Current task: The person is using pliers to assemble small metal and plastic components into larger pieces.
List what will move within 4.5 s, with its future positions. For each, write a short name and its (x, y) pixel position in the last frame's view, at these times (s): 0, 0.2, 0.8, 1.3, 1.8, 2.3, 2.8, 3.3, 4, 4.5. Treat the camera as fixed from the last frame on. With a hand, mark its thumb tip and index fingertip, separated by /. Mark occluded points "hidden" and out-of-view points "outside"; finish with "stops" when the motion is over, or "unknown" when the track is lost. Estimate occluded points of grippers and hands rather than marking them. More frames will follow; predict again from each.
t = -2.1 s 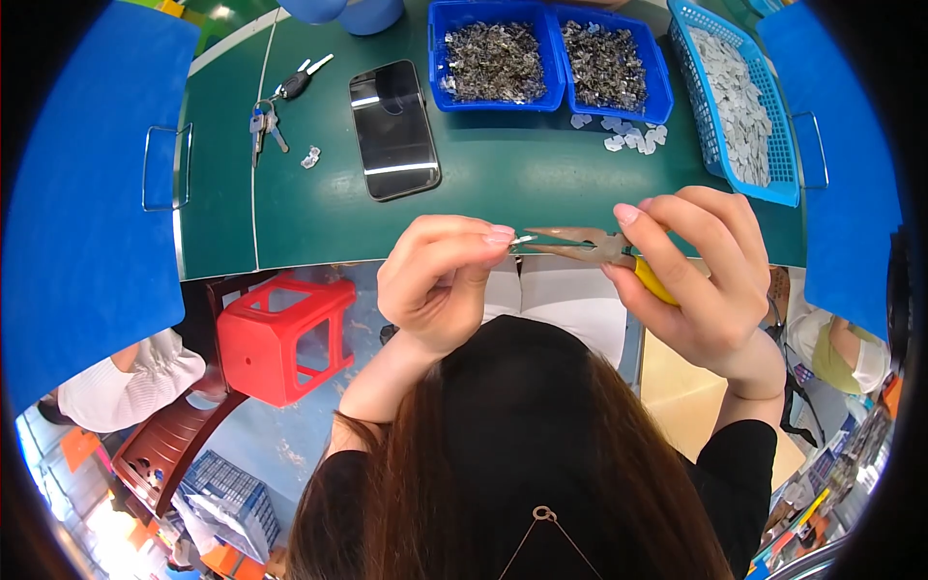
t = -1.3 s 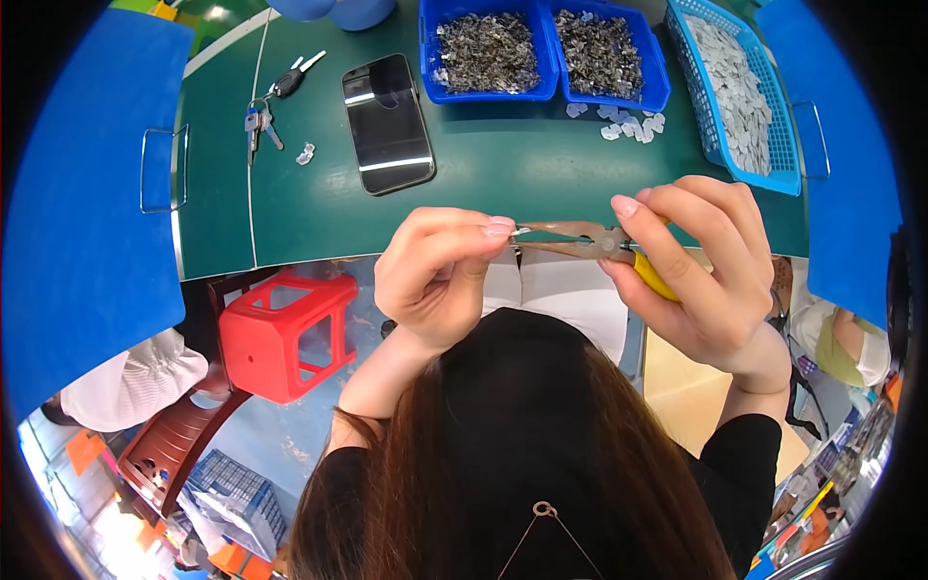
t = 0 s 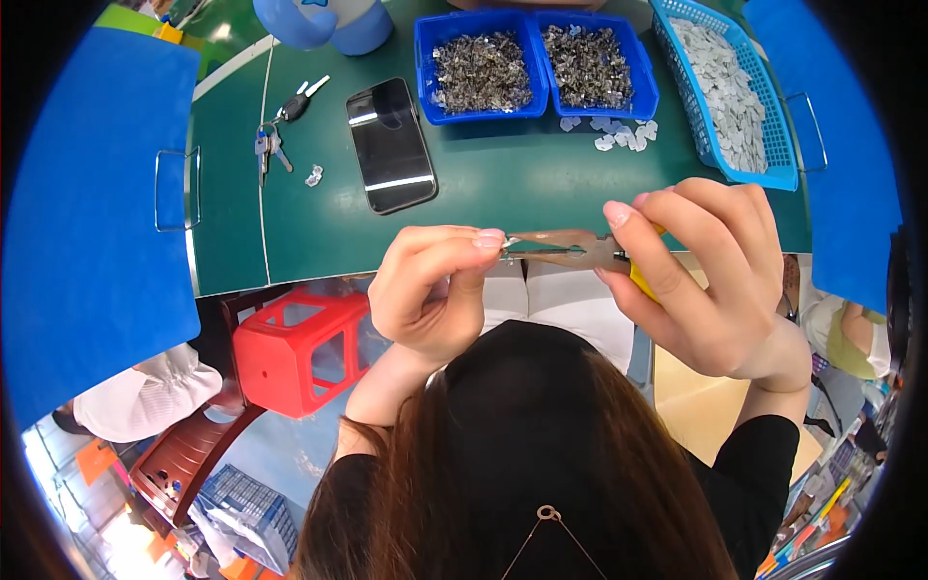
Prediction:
yellow-handled needle-nose pliers: (606, 252) (604, 253) (603, 256) (600, 252) (597, 244) (578, 182) (572, 181) (574, 183) (580, 179) (576, 154)
small white plastic piece: (509, 244) (511, 246) (513, 246) (517, 250) (518, 244) (504, 180) (502, 171) stops
small metal clip: hidden hidden hidden hidden hidden hidden hidden (559, 23) (471, 37) (388, 42)
left hand: (484, 248)/(482, 245) (485, 249)/(483, 247) (487, 249)/(489, 250) (493, 247)/(499, 242) (510, 253)/(510, 228) (505, 194)/(492, 181) (561, 56)/(554, 51) (557, 22)/(547, 26) (452, 38)/(473, 25) (373, 41)/(377, 27)
right hand: (644, 262)/(629, 214) (641, 263)/(625, 215) (639, 264)/(630, 219) (642, 273)/(631, 220) (625, 261)/(622, 214) (587, 193)/(593, 171) (578, 195)/(584, 171) (578, 197)/(585, 173) (583, 192)/(591, 169) (568, 173)/(573, 147)

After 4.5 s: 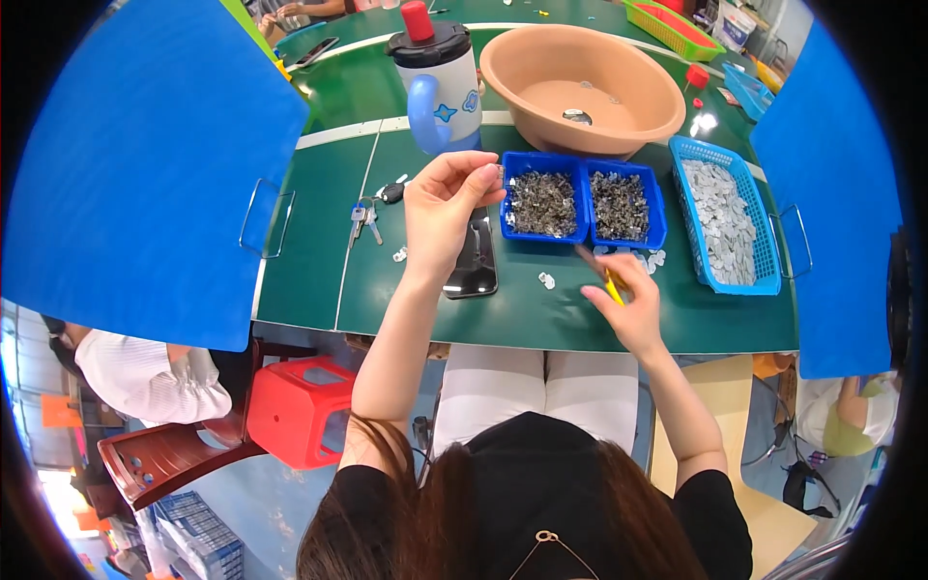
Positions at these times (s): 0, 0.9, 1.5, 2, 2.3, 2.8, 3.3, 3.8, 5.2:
yellow-handled needle-nose pliers: (602, 271) (530, 109) (426, 113) (433, 100) (437, 98) (442, 108) (461, 115) (477, 118) (611, 297)
small metal clip: (499, 171) (488, 118) (341, 99) (360, 90) (364, 88) (387, 83) (416, 87) (402, 69) (514, 246)
left hand: (491, 168)/(492, 157) (493, 135)/(488, 118) (337, 106)/(353, 99) (358, 99)/(374, 94) (363, 99)/(379, 95) (384, 91)/(401, 92) (418, 95)/(422, 100) (383, 73)/(398, 74) (514, 252)/(511, 255)
right hand: (594, 285)/(600, 266) (500, 117)/(496, 121) (416, 126)/(435, 109) (425, 110)/(449, 96) (426, 106)/(449, 103) (441, 88)/(453, 137) (462, 101)/(469, 148) (484, 80)/(462, 128) (609, 311)/(621, 292)

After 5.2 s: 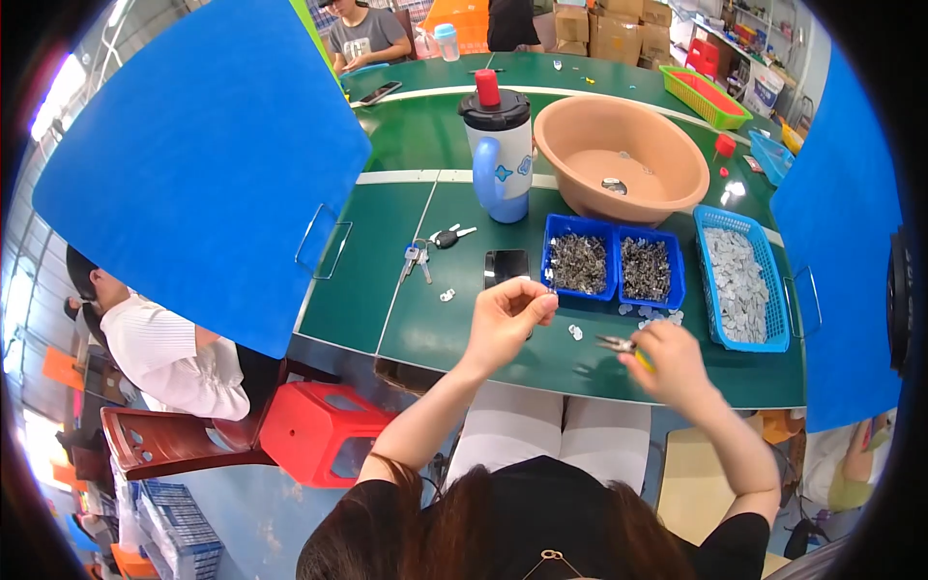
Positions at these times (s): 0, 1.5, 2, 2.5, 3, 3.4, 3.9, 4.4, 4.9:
yellow-handled needle-nose pliers: (631, 347) (628, 328) (610, 347) (618, 343) (614, 347) (617, 346) (616, 350) (609, 362) (605, 337)
small metal clip: (552, 293) (561, 313) (562, 322) (565, 316) (573, 319) (577, 319) (579, 324) (576, 330) (576, 300)
left hand: (552, 297)/(549, 300) (559, 317)/(561, 314) (560, 318)/(558, 326) (566, 318)/(564, 325) (571, 321)/(569, 323) (573, 324)/(573, 320) (572, 317)/(570, 309) (567, 325)/(564, 317) (566, 295)/(568, 293)
right hand: (628, 358)/(640, 342) (633, 344)/(629, 310) (621, 349)/(603, 349) (624, 351)/(608, 348) (622, 349)/(604, 349) (624, 352)/(607, 351) (624, 358)/(604, 355) (620, 359)/(597, 377) (618, 330)/(593, 351)

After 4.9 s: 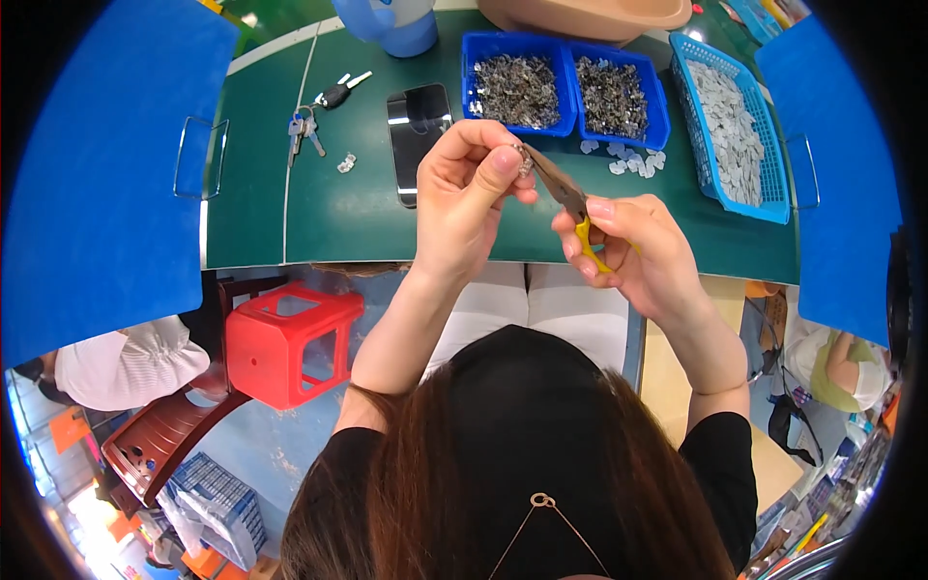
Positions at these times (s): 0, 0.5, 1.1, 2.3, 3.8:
yellow-handled needle-nose pliers: (576, 207) outside outside hidden outside
small metal clip: (522, 155) outside outside hidden outside
left hand: (505, 150)/(508, 146) outside outside unknown
right hand: (597, 199)/(558, 227) outside/(439, 14) outside unknown

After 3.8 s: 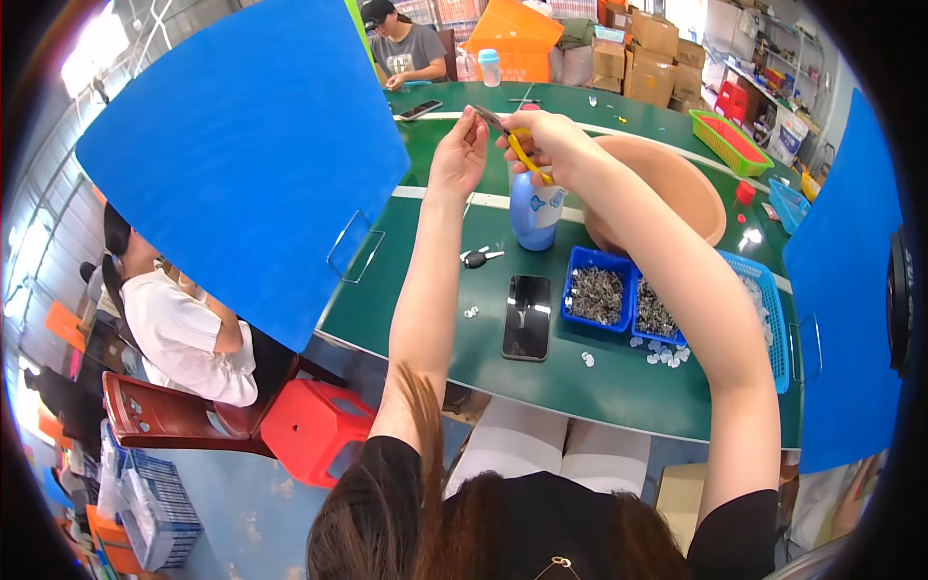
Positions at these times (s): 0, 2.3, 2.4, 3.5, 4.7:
yellow-handled needle-nose pliers: (508, 133) (640, 351) (638, 350) (625, 367) (623, 369)
small metal clip: (476, 109) hidden hidden (461, 184) (507, 133)
left hand: (463, 112)/(472, 111) (517, 469)/(523, 460) (520, 469)/(526, 461) (455, 196)/(458, 184) (502, 129)/(504, 125)
right hand: (504, 122)/(502, 143) (639, 358)/(644, 345) (638, 357)/(644, 344) (622, 377)/(630, 358) (528, 128)/(522, 123)

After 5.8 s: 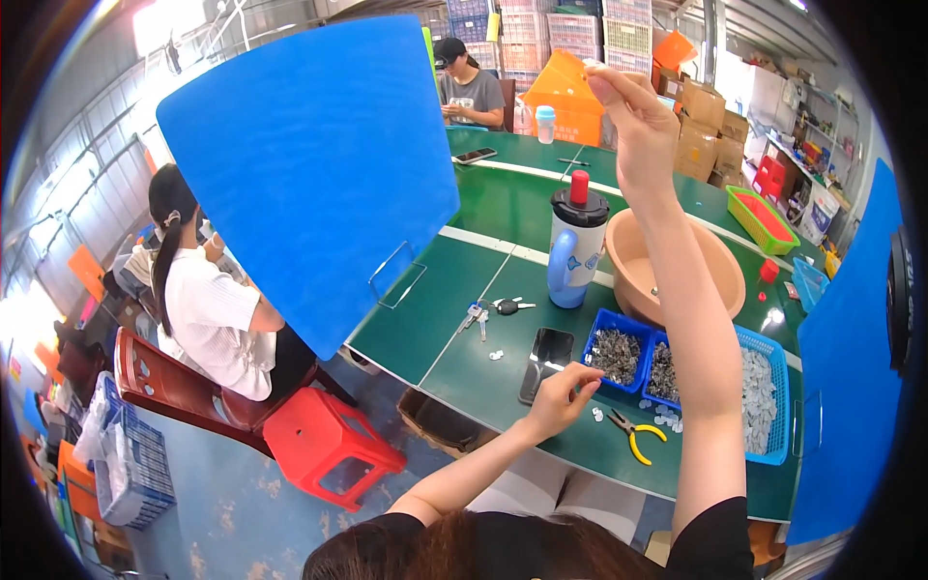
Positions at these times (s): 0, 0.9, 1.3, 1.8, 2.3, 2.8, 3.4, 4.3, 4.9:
small white plastic piece: (597, 413) (595, 415) (604, 410) (607, 424) (608, 423) (609, 429) (614, 435) (601, 429) (602, 432)
small metal clip: (587, 70) (624, 432) (608, 422) (611, 430) (610, 429) (606, 436) (612, 440) (601, 436) (602, 438)
left hand: (594, 383)/(598, 374) (591, 418)/(595, 411) (596, 419)/(600, 411) (595, 435)/(598, 425) (597, 439)/(598, 426) (596, 436)/(599, 425) (603, 439)/(603, 435) (591, 435)/(590, 427) (590, 434)/(593, 428)
right hand: (604, 88)/(597, 71) (628, 439)/(632, 430) (613, 432)/(619, 421) (613, 439)/(620, 428) (614, 436)/(619, 426) (617, 440)/(623, 429) (616, 450)/(623, 437) (608, 451)/(615, 427) (612, 451)/(622, 429)

